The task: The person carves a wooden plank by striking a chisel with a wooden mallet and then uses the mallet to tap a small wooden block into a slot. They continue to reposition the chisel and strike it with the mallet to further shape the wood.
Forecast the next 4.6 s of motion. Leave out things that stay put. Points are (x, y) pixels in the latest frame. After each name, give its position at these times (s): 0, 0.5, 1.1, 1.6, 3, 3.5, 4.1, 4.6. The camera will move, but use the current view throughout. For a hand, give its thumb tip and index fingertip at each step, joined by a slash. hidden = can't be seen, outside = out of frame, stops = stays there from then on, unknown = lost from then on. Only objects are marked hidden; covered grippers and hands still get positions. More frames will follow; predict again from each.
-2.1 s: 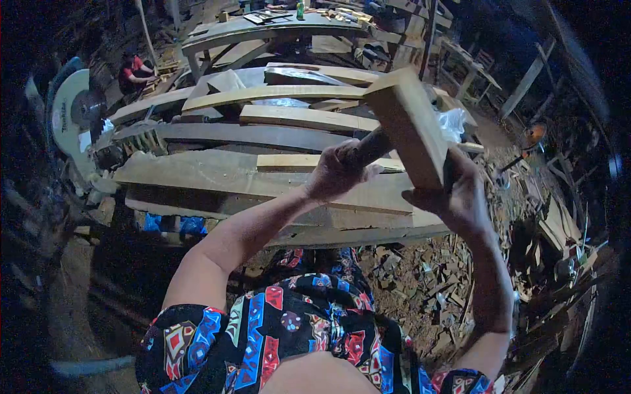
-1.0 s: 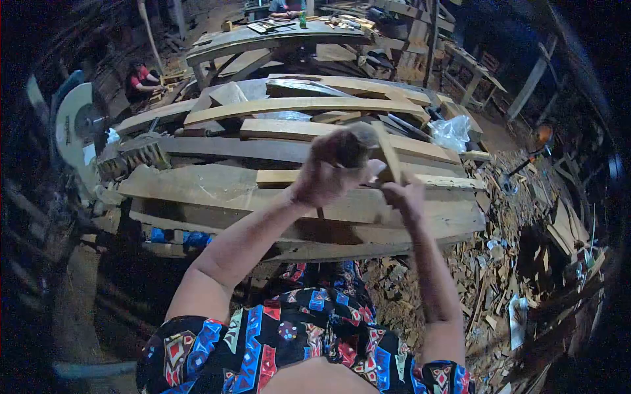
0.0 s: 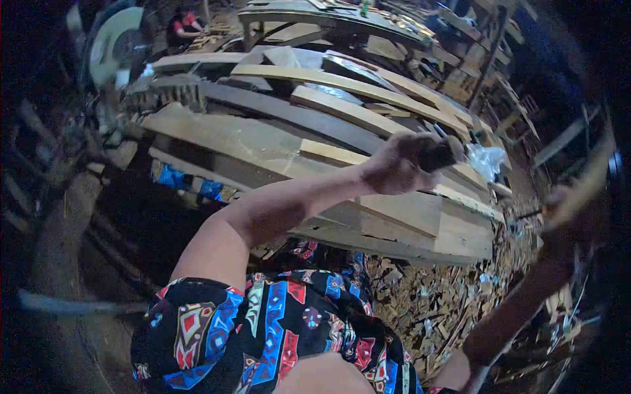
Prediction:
chisel with dark round handle: (430, 158) (434, 159) (439, 157) (438, 169) (377, 113) (377, 111) (395, 116) (411, 131)
wooden block mallet: (584, 189) (580, 210) (537, 146) hidden (440, 182) (439, 181) (439, 178) (442, 108)
left hand: (436, 180)/(444, 163) (436, 184)/(443, 161) (434, 176)/(441, 159) (435, 182)/(441, 165) (403, 126)/(390, 124) (403, 126)/(391, 122) (416, 130)/(405, 117) (431, 140)/(424, 123)
right hand: (552, 205)/(554, 198) (536, 208)/(554, 190) (528, 214)/(535, 190) (565, 231)/(566, 199) (428, 198)/(434, 199) (427, 200)/(435, 196) (427, 195)/(433, 193) (482, 156)/(494, 130)

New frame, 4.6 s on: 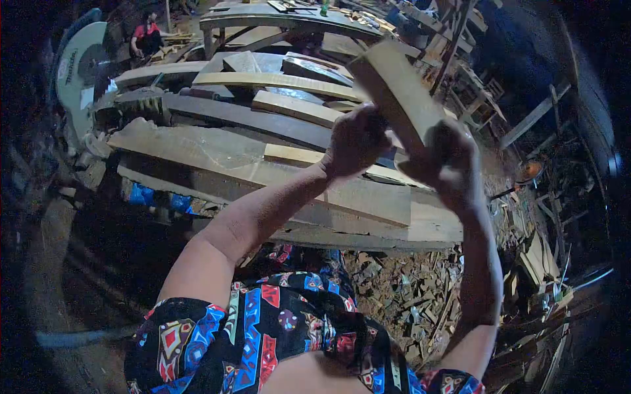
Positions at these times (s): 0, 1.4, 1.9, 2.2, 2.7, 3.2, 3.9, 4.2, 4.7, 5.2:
chisel with dark round handle: (373, 126) (316, 108) (285, 104) (290, 115) stops
wooden block mallet: (402, 101) (410, 163) (390, 164) (399, 175) stops
left hand: (393, 133)/(385, 118) (342, 109)/(338, 112) (265, 82)/(280, 88) (268, 94)/(280, 100) (265, 100)/(280, 106) (270, 98)/(277, 105) stops
right hand: (445, 144)/(457, 118) (411, 186)/(421, 183) (373, 178)/(392, 160) (302, 212)/(303, 195) (308, 211)/(304, 202) (310, 217)/(302, 206) (301, 231)/(293, 213) (303, 234)/(295, 216) (302, 240)/(294, 226) (298, 249)/(287, 243)

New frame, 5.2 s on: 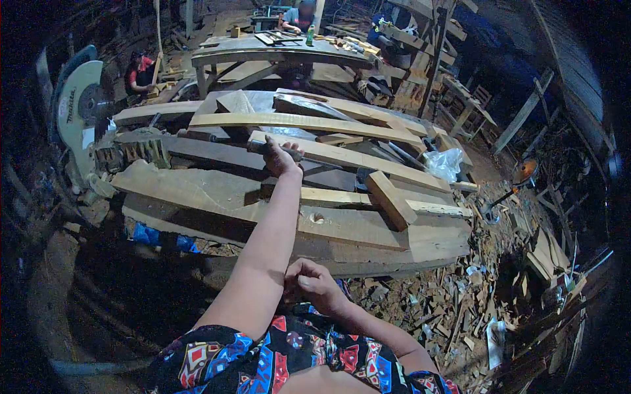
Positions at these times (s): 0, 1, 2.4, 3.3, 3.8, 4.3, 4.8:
chisel with dark round handle: (282, 153) (282, 149) (288, 137) (309, 154) (335, 158) (356, 167) (364, 171)
wooden block mallet: (391, 200) (380, 191) (383, 194) (383, 194) (450, 141) (470, 74) (556, 85)
left hand: (267, 137)/(275, 144) (288, 141)/(287, 143) (304, 119)/(299, 132) (336, 149)/(324, 158) (360, 159)/(346, 163) (377, 171)/(365, 161) (382, 179)/(370, 166)
right hand: (300, 281)/(290, 276) (380, 207)/(390, 185) (383, 206)/(396, 184) (385, 207)/(396, 191) (445, 160)/(454, 153) (470, 142)/(477, 106) (501, 117)/(495, 110)

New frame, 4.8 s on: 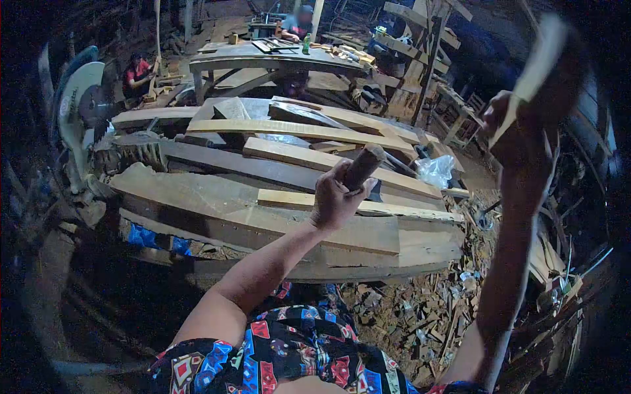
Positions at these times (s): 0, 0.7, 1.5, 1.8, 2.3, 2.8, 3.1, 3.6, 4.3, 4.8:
chisel with dark round handle: (355, 176) (357, 183) (292, 155) (296, 161) (299, 159) (331, 164) (331, 166) (339, 168) (369, 199) (308, 163)
wooden block mallet: (540, 89) (436, 135) (379, 201) (379, 200) (377, 200) (495, 106) (441, 104) (498, 103) (489, 134) (482, 153)
left hand: (372, 184)/(361, 172) (371, 190)/(361, 179) (321, 147)/(309, 156) (323, 157)/(310, 164) (322, 156)/(312, 160) (357, 165)/(341, 165) (353, 166)/(342, 164) (361, 172)/(348, 168) (373, 204)/(366, 192) (328, 169)/(319, 164)
right hand: (484, 122)/(480, 116) (430, 193)/(434, 160) (372, 211)/(377, 207) (370, 214)/(376, 208) (369, 214)/(374, 208) (439, 136)/(441, 115) (415, 132)/(416, 108) (431, 148)/(437, 122) (487, 178)/(500, 153) (455, 190)/(459, 176)

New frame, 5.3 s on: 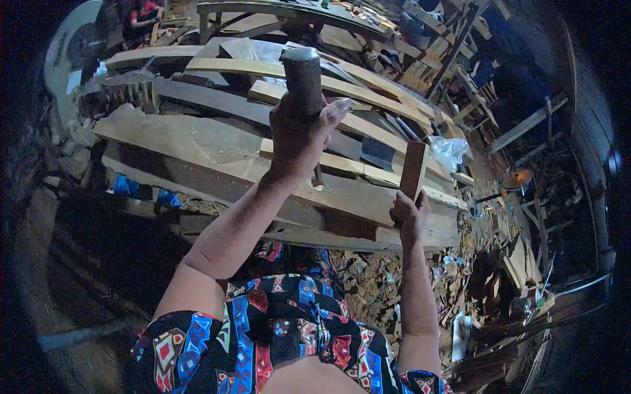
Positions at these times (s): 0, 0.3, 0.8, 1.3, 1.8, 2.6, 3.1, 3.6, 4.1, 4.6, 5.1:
chisel with dark round handle: (307, 103) (314, 115) (350, 123) (368, 132) (377, 138) (384, 144) (385, 146) (385, 144) (363, 137) (370, 128) (371, 141)
wooden block mallet: (412, 177) (414, 179) (428, 153) (513, 85) (578, 147) (576, 136) (434, 119) (451, 128) (399, 165) stops
left hand: (341, 104)/(327, 112) (348, 114)/(333, 129) (377, 130)/(363, 127) (392, 142)/(380, 134) (399, 147)/(386, 137) (402, 155)/(389, 148) (399, 157)/(391, 144) (400, 156)/(391, 136) (384, 162)/(371, 150) (391, 148)/(375, 142) (392, 168)/(375, 155)
right hand: (401, 192)/(408, 191) (401, 195)/(409, 192) (427, 179)/(433, 169) (493, 136)/(505, 108) (502, 134)/(514, 116) (530, 159)/(533, 122) (471, 162)/(478, 132) (451, 183)/(458, 152) (388, 183)/(392, 181) (390, 185)/(394, 180) (394, 181)/(397, 177)

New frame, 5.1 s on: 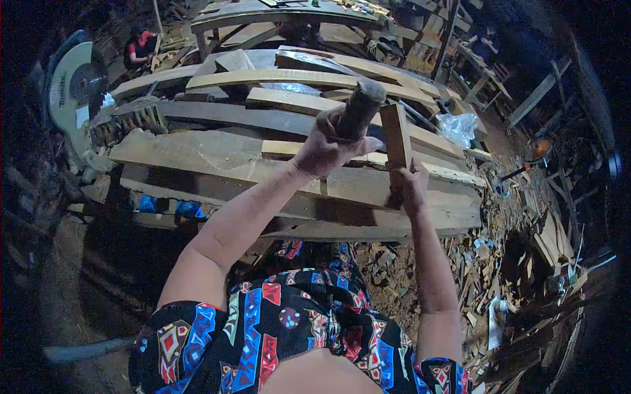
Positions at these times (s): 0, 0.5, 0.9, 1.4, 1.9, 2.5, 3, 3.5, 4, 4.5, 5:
chisel with dark round handle: (352, 124) (344, 116) (356, 115) (360, 120) (365, 122) (368, 121) (370, 125) (353, 124) (268, 112) (293, 111) (304, 108)
wooden block mallet: (397, 146) (394, 76) (404, 73) (503, 48) (566, 70) (425, 100) (472, 87) (458, 108) (409, 153) (405, 152) (416, 150)
left hand: (378, 147)/(360, 137) (372, 136)/(356, 128) (375, 142)/(365, 128) (378, 145)/(371, 129) (380, 150)/(377, 128) (382, 151)/(378, 132) (389, 151)/(374, 137) (370, 149)/(361, 134) (292, 99)/(281, 104) (323, 108)/(311, 112) (335, 106)/(327, 116)
right hand: (397, 163)/(400, 160) (442, 120)/(431, 85) (454, 128)/(442, 88) (487, 94)/(494, 78) (515, 117)/(522, 97) (476, 145)/(479, 123) (493, 142)/(490, 110) (430, 149)/(440, 144) (399, 175)/(405, 169) (398, 174)/(403, 171) (409, 168)/(408, 164)

